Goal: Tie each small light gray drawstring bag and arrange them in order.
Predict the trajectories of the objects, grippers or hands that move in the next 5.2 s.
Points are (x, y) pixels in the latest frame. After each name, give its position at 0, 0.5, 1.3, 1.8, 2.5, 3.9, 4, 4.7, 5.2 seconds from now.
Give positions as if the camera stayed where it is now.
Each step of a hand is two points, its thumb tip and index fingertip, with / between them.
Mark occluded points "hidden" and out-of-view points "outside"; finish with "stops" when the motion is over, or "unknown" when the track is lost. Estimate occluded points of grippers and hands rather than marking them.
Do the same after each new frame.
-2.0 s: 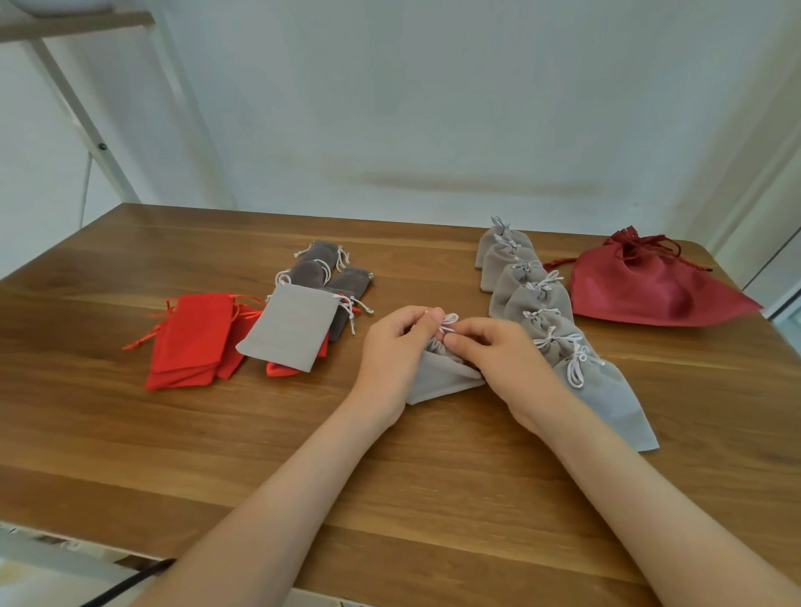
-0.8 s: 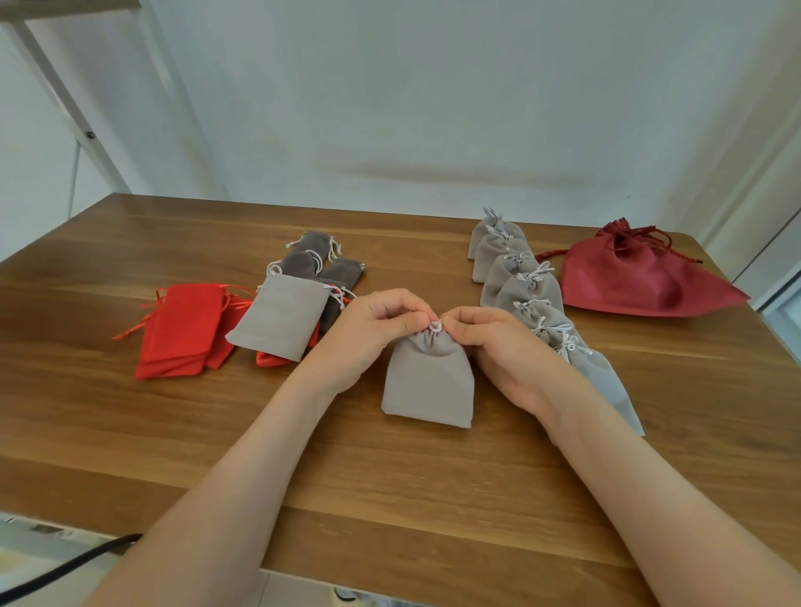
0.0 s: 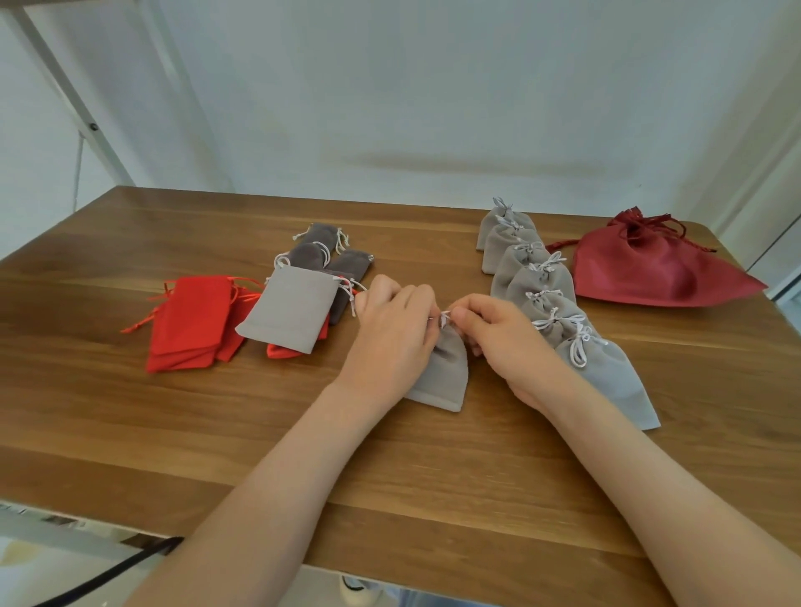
light gray drawstring bag: (441, 369) (434, 358) (434, 335) (447, 337) (647, 427) (657, 432) stops
light gray drawstring bag: (289, 309) (289, 309) (289, 309) (289, 309) (289, 309) (297, 300) (330, 283) (415, 357) (428, 346)
left hand: (435, 311)/(431, 322) (439, 299)/(436, 311) (418, 283)/(426, 296) (402, 278)/(399, 294) (575, 385)/(547, 397) (307, 327)/(318, 313) (337, 330)/(344, 323) (413, 289)/(406, 316) (381, 309)/(419, 274)
right hand: (453, 308)/(439, 319) (449, 304)/(440, 308) (459, 298)/(452, 308) (467, 274)/(455, 278) (626, 382)/(615, 357) (416, 361)/(409, 323) (415, 339)/(417, 296) (448, 293)/(435, 309) (461, 315)/(454, 319)

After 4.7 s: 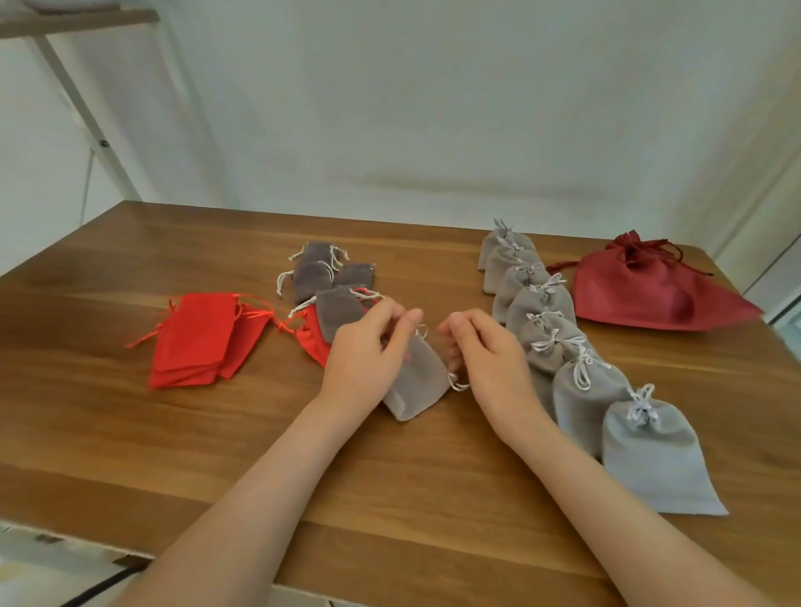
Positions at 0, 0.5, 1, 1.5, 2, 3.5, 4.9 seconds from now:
light gray drawstring bag: (417, 378) (430, 367) (436, 411) (442, 399) (427, 377) (449, 411) (441, 422)
left hand: (416, 310)/(409, 337) (384, 330)/(422, 295) (410, 318)/(417, 337) (410, 313)/(390, 358) (378, 306)/(389, 298) (378, 303)/(382, 297) (410, 312)/(409, 338)
right hand: (450, 315)/(437, 330) (462, 336)/(456, 341) (435, 352)/(427, 349) (465, 327)/(459, 314) (468, 321)/(457, 301) (410, 356)/(409, 368) (418, 334)/(408, 354)

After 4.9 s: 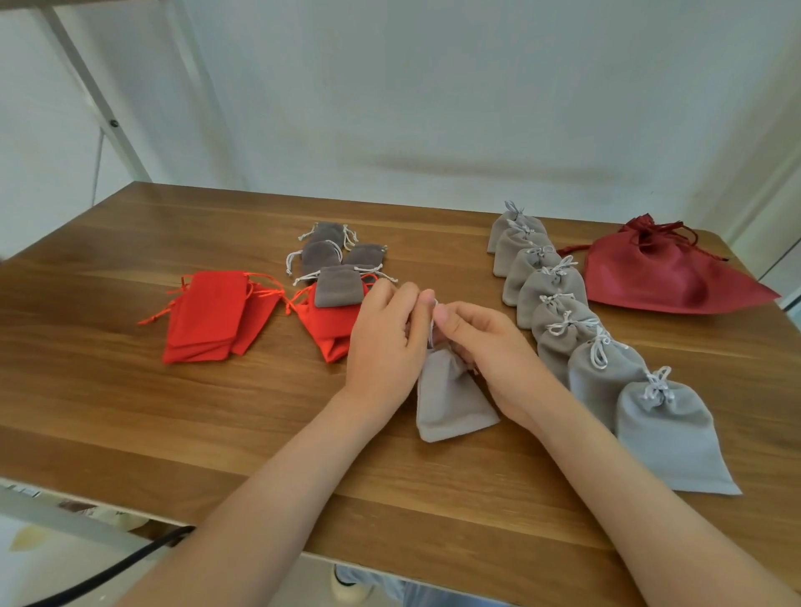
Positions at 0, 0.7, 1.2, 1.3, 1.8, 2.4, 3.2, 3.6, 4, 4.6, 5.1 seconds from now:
light gray drawstring bag: (451, 398) (449, 376) (455, 380) (461, 382) (460, 381) (438, 354) (438, 375) (441, 377) (437, 381) (444, 378) (445, 374)
left hand: (422, 290)/(419, 316) (439, 303)/(435, 335) (467, 322)/(464, 332) (471, 327)/(459, 325) (461, 328)/(450, 341) (421, 289)/(449, 294) (431, 302)/(435, 301) (432, 306)/(437, 302) (433, 317)/(449, 324) (444, 311)/(451, 333) (444, 310)/(455, 315)
right hand: (429, 311)/(418, 331) (447, 308)/(448, 305) (457, 310)/(444, 310) (456, 311)/(448, 313) (459, 312)/(439, 294) (436, 310)/(432, 276) (468, 303)/(493, 339) (448, 324)/(432, 332) (446, 325)/(435, 324) (454, 317)/(438, 320) (457, 306)/(445, 305)

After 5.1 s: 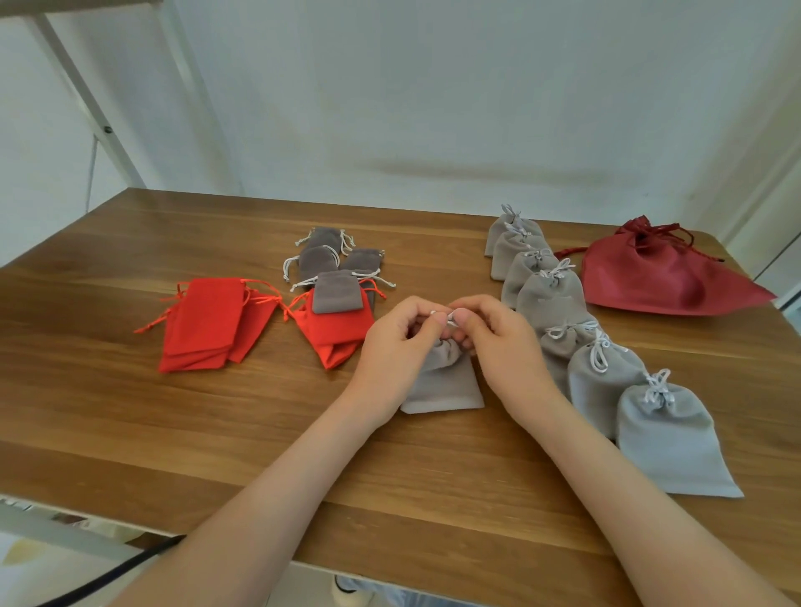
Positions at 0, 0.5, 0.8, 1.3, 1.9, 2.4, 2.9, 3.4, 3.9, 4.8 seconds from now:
left hand: (443, 315)/(454, 320) (443, 316)/(453, 325) (438, 310)/(449, 313) (441, 309)/(451, 317) (441, 340)/(437, 343) (430, 331)/(432, 331) (429, 319)/(425, 324) (438, 313)/(447, 320) (438, 313)/(441, 306) (430, 301)/(429, 319)
right hand: (456, 310)/(444, 310) (459, 311)/(451, 315) (437, 326)/(426, 326) (445, 322)/(433, 330) (450, 323)/(446, 338) (445, 324)/(446, 339) (446, 318)/(440, 313) (451, 314)/(448, 324) (452, 310)/(439, 314) (459, 305)/(450, 314)

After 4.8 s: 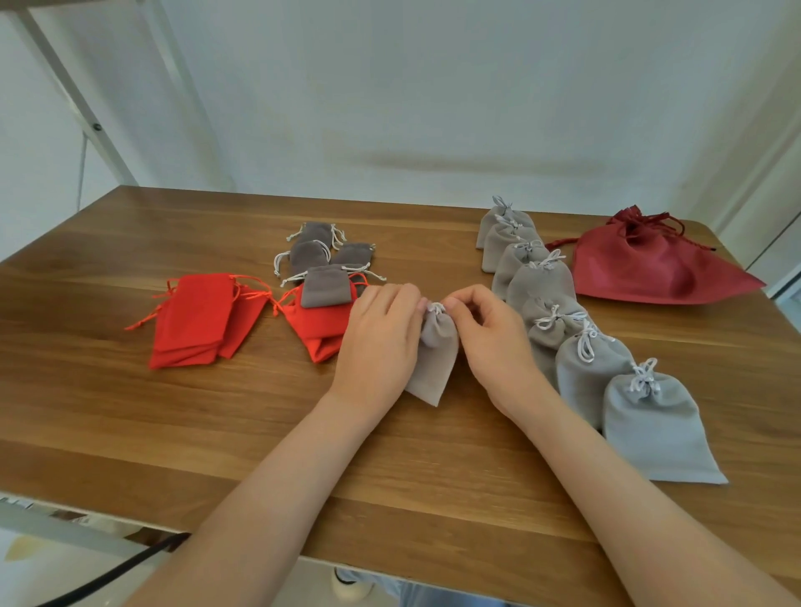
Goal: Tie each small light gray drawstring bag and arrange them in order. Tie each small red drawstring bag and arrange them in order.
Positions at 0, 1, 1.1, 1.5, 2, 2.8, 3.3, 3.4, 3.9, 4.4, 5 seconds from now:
light gray drawstring bag: (433, 357) (449, 359) (461, 361) (620, 379) (655, 430) (604, 436) (649, 437) stops
small red drawstring bag: (319, 320) (319, 320) (319, 320) (319, 320) (319, 320) (319, 320) (319, 320) (319, 320) (319, 320) (366, 308) (410, 286)
small dark gray pouch: (325, 287) (325, 287) (325, 287) (325, 287) (325, 287) (325, 287) (325, 287) (325, 287) (349, 276) (321, 253) (320, 277)
left hand: (418, 293)/(417, 312) (421, 297)/(419, 310) (429, 295)/(431, 310) (546, 332)/(543, 339) (600, 374)/(584, 395) (556, 337)/(547, 356) (448, 310)/(449, 303) (402, 294)/(405, 283) (357, 285)/(352, 260) (297, 269)/(306, 220) (380, 292)/(380, 264)
right hand: (447, 298)/(438, 307) (431, 309)/(428, 290) (444, 308)/(441, 296) (639, 334)/(622, 316) (678, 385)/(672, 338) (622, 359)/(610, 345) (460, 300)/(450, 277) (424, 285)/(416, 253) (373, 279)/(374, 245) (393, 297)/(379, 259) (417, 272)/(436, 251)

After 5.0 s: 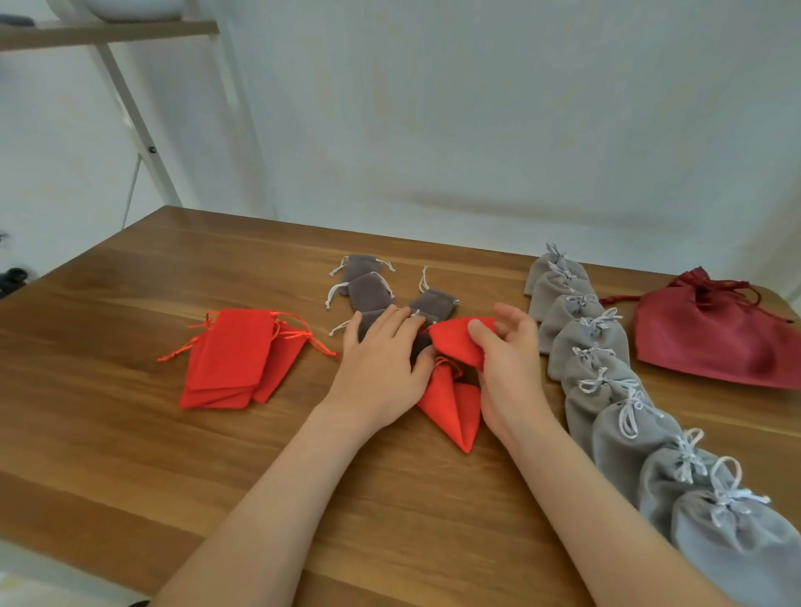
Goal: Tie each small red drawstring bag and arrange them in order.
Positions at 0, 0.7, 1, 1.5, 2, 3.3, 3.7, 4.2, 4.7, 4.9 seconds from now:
small red drawstring bag: (461, 340) (449, 365) (446, 366) (436, 371) (460, 387) (438, 400) (435, 408) (445, 388) (455, 390) (451, 381)
small dark gray pouch: (368, 324) (316, 331) stops
small dark gray pouch: (433, 305) (396, 306) (385, 310) stops
left hand: (429, 345)/(426, 310) (386, 321)/(403, 292) (411, 306)/(416, 303) (386, 299)/(391, 298) (388, 303)/(388, 293) (423, 325)/(426, 321) (427, 314)/(423, 329) (433, 325)/(444, 318) (446, 327)/(461, 327) (438, 324)/(454, 328)
right hand: (468, 324)/(489, 303) (470, 319)/(459, 310) (455, 316)/(466, 276) (469, 302)/(462, 302) (512, 294)/(516, 292) (428, 339)/(419, 344) (429, 335)/(423, 345) (438, 322)/(431, 313) (449, 321)/(432, 321) (460, 320)/(467, 313)

